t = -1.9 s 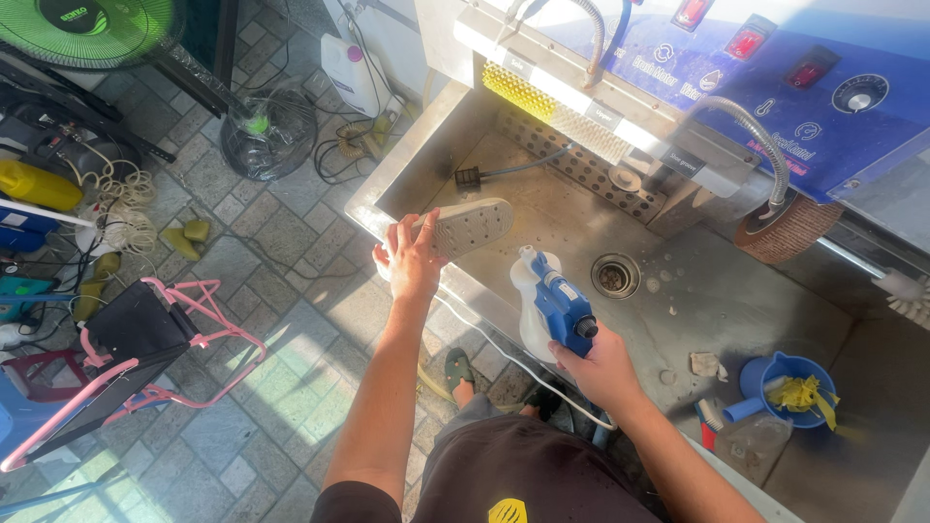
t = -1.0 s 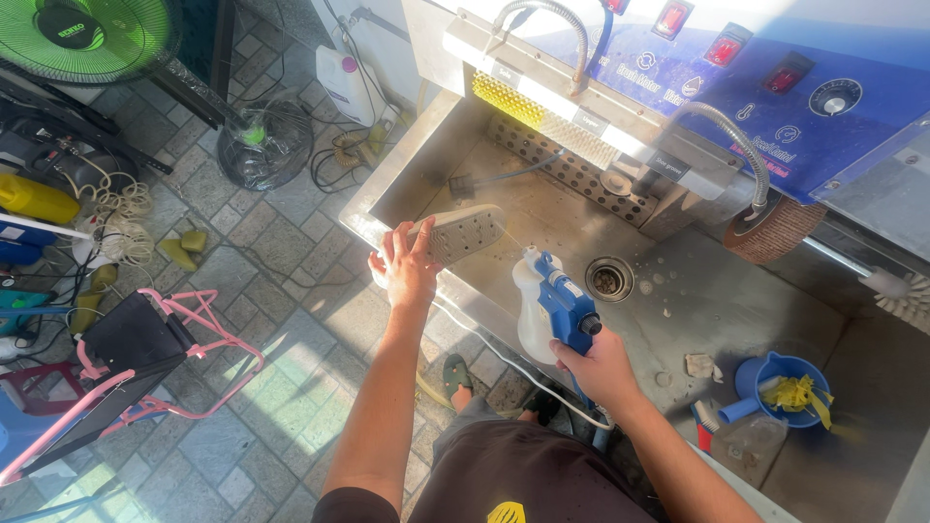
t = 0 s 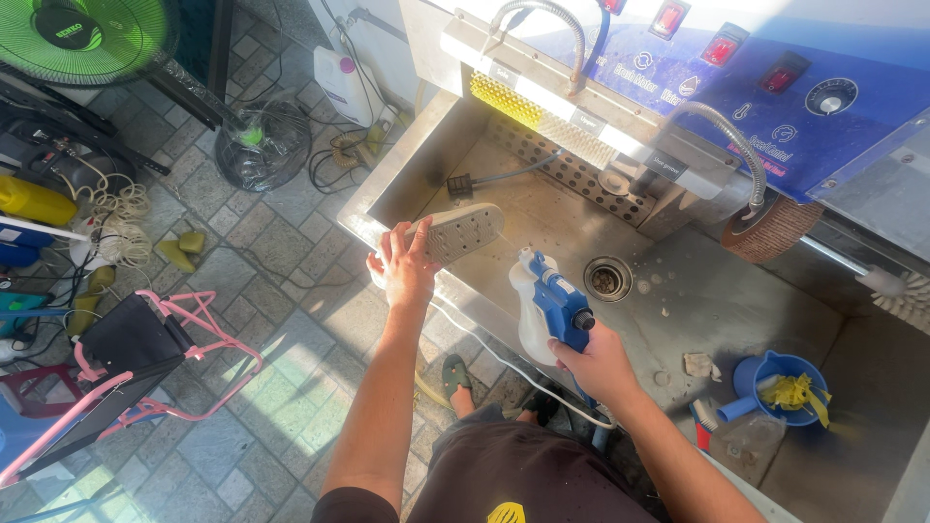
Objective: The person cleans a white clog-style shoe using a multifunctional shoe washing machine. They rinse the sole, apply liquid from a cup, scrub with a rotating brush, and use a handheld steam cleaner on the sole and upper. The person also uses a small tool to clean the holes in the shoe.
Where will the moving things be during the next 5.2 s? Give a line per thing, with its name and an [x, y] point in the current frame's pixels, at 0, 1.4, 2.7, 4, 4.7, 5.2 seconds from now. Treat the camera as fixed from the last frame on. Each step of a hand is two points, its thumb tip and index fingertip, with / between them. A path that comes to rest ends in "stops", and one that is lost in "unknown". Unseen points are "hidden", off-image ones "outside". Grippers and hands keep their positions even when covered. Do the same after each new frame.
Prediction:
blue spray gun with white reservoir: [554, 301] [534, 318] [527, 314] [521, 302] [531, 295] [534, 295]
right hand: [552, 342]/[558, 332] [538, 358]/[540, 336] [531, 354]/[535, 340] [524, 340]/[529, 325] [531, 334]/[537, 321] [537, 336]/[543, 323]

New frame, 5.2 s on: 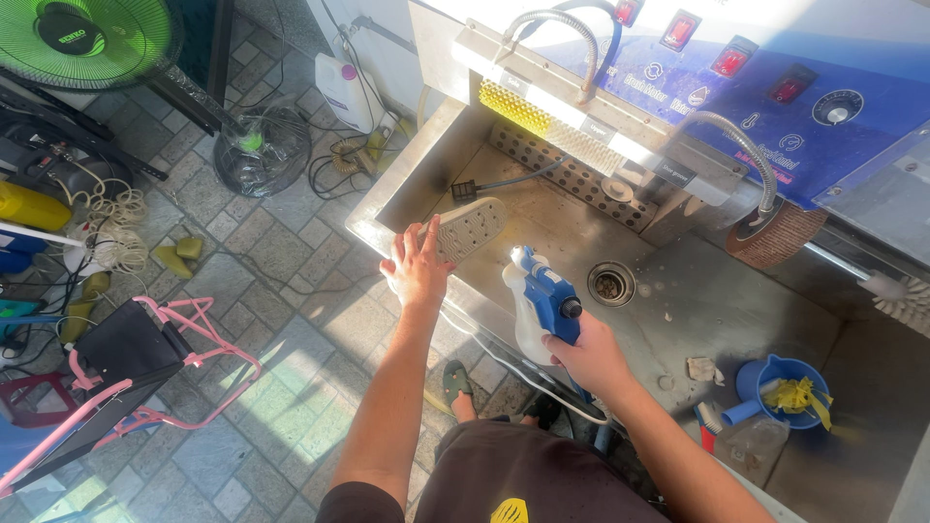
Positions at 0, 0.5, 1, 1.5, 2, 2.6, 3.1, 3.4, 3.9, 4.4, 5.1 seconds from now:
cream perforated slide sandal: [453, 237] [452, 235] [453, 236] [453, 233] [432, 238] [441, 256] [434, 241] [399, 234] [335, 279] [343, 279] [350, 281]
blue spray gun with white reservoir: [543, 298] [535, 307] [533, 305] [535, 300] [565, 317] [566, 348] [554, 349] [537, 343] [486, 289] [448, 278] [451, 277]
left hand: [453, 271]/[434, 217] [452, 270]/[432, 216] [453, 270]/[433, 217] [453, 270]/[434, 216] [438, 253]/[399, 244] [429, 268]/[405, 256] [428, 263]/[404, 225] [425, 277]/[369, 237] [364, 306]/[311, 290] [372, 309]/[318, 291] [374, 313]/[322, 290]
right hand: [546, 338]/[552, 325] [540, 346]/[542, 330] [539, 343]/[542, 332] [539, 340]/[542, 330] [560, 357]/[562, 352] [553, 378]/[553, 368] [538, 375]/[536, 361] [522, 366]/[524, 350] [477, 323]/[480, 306] [459, 315]/[467, 275] [455, 315]/[468, 268]

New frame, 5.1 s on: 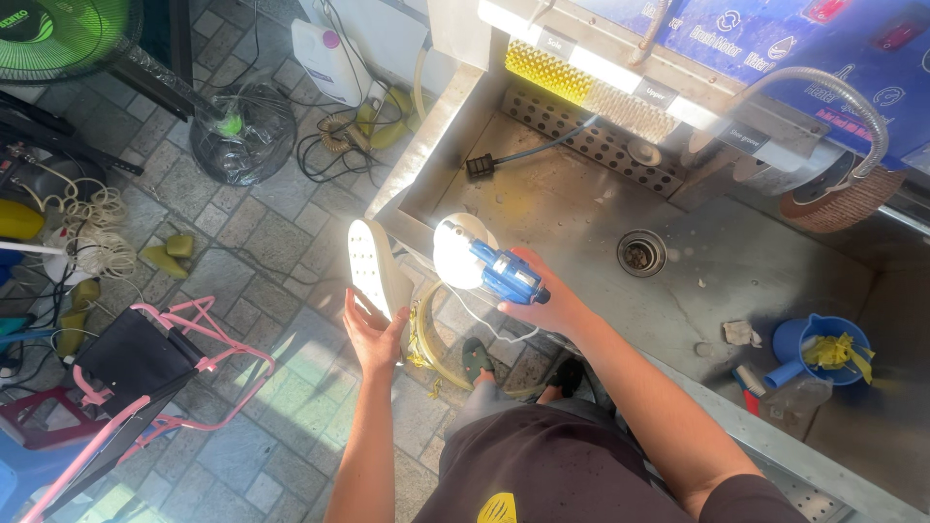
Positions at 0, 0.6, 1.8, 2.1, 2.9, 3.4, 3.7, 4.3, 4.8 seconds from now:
cream perforated slide sandal: [376, 279] [425, 364] outside outside outside outside outside outside [797, 479]
blue spray gun with white reservoir: [494, 267] [471, 232] stops
left hand: [408, 311]/[347, 292] [428, 404]/[396, 348] outside outside outside outside outside outside [729, 487]/[809, 431]
right hand: [502, 307]/[507, 254] [534, 328]/[544, 274] outside outside outside outside outside outside outside

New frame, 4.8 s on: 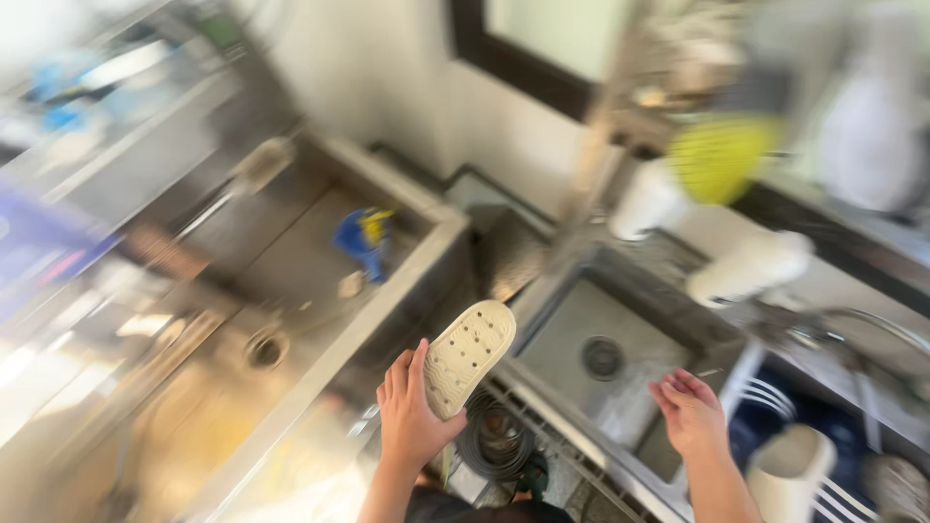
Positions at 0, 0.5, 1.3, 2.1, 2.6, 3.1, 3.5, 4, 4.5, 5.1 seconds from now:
cream perforated slide sandal: [462, 360] [318, 431] [293, 422] [301, 421] [300, 418] stops
thin metal pick: hidden [383, 319] [299, 341] [295, 350] [285, 361] [287, 348] [289, 341] [296, 344] [298, 343] [315, 367]
left hand: [460, 415]/[421, 343] [352, 458]/[275, 428] [332, 419]/[253, 416] [333, 397]/[268, 414] [331, 397]/[266, 406] [336, 399]/[273, 402] stops
right hand: [668, 383]/[677, 372] [373, 325]/[376, 321] [290, 356]/[291, 356] [286, 362]/[287, 361] [281, 368]/[278, 368] [283, 352]/[288, 345] [286, 347]/[291, 343] [292, 349]/[295, 347] [295, 356]/[297, 354] [309, 384]/[310, 382]

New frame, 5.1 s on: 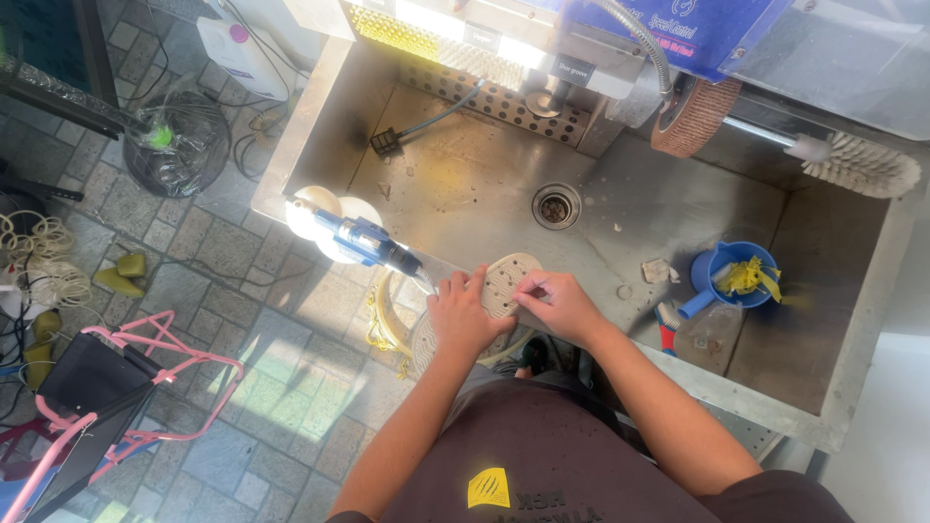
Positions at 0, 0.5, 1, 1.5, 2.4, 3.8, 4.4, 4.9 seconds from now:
thin metal pick: [535, 296] [519, 288] [525, 282] [529, 290] [524, 311] hidden [551, 299] [553, 278]
right hand: [517, 299]/[518, 298] [507, 296]/[516, 298] [510, 295]/[515, 295] [517, 299]/[515, 303] [516, 324]/[514, 318] [513, 315]/[514, 314] [526, 293]/[525, 292] [531, 287]/[530, 288]

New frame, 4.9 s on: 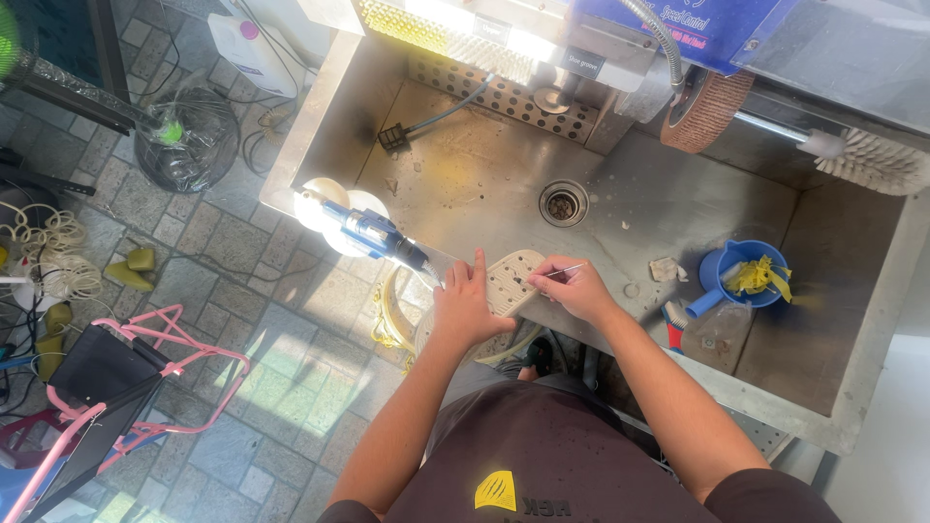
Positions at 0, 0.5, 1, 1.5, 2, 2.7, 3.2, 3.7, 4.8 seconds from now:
cream perforated slide sandal: [487, 299] [489, 297] [514, 309] [547, 258] [554, 263] [545, 249] [547, 249] [550, 243] [539, 250]
thin metal pick: [557, 272] [575, 268] [591, 249] [634, 247] [643, 247] [540, 296] [531, 290] [560, 275] [591, 226]
left hand: [510, 327]/[476, 250] [514, 322]/[485, 264] [536, 312]/[513, 290] [520, 310]/[483, 231] [488, 279]/[485, 245] [493, 267]/[486, 235] [502, 267]/[495, 234] [496, 264]/[489, 233] [493, 267]/[488, 237]
right hand: [534, 280]/[533, 282] [540, 280]/[543, 278] [568, 242]/[568, 247] [609, 239]/[608, 239] [626, 239]/[624, 239] [515, 300]/[517, 289] [519, 291]/[520, 286] [541, 277]/[539, 271] [572, 232]/[570, 219]

